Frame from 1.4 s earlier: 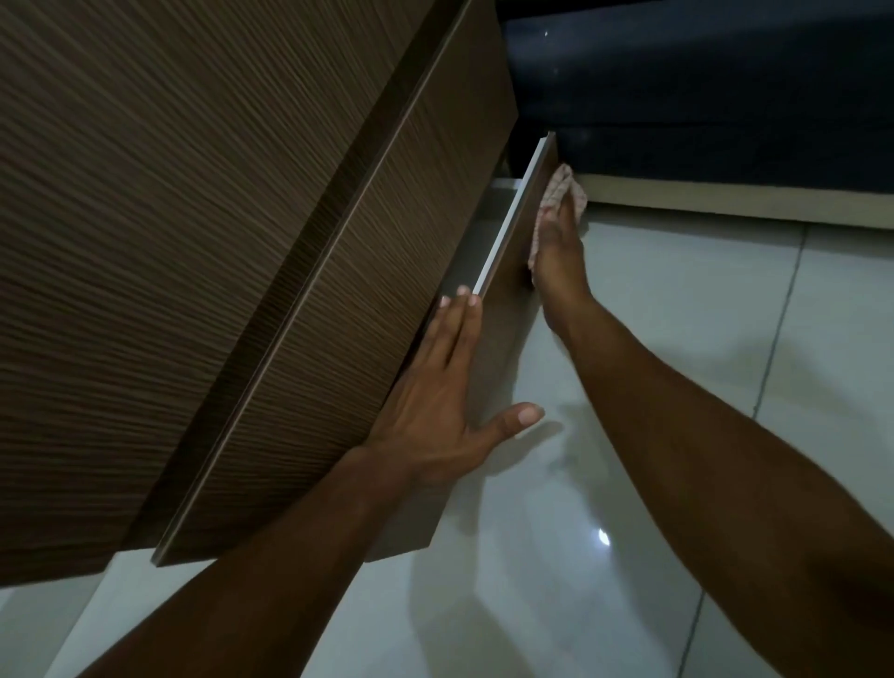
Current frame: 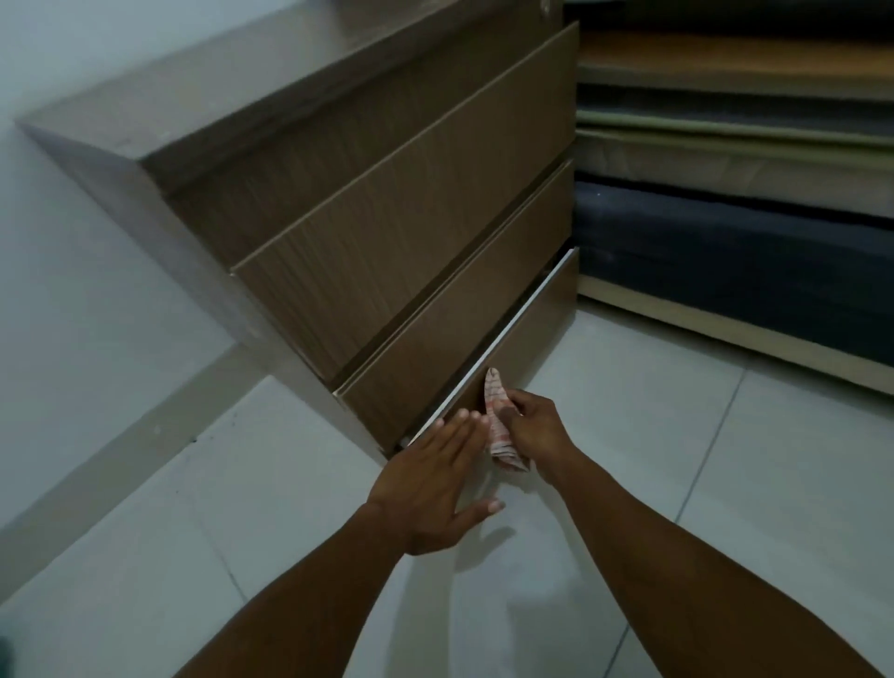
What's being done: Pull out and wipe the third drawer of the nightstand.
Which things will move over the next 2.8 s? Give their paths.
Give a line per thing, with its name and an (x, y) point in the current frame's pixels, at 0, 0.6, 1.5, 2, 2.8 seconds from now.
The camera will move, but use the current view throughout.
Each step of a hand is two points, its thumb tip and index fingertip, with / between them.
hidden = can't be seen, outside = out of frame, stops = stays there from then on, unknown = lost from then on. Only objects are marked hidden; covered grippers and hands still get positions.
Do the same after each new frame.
pink and white checked cloth: (501, 422) (538, 399) hidden hidden outside
brown wooden drawer: (503, 361) (491, 358) outside outside hidden
left hand: (499, 499)/(484, 421) (503, 421)/(476, 415) unknown
right hand: (495, 399)/(486, 398) (517, 376)/(511, 378) unknown

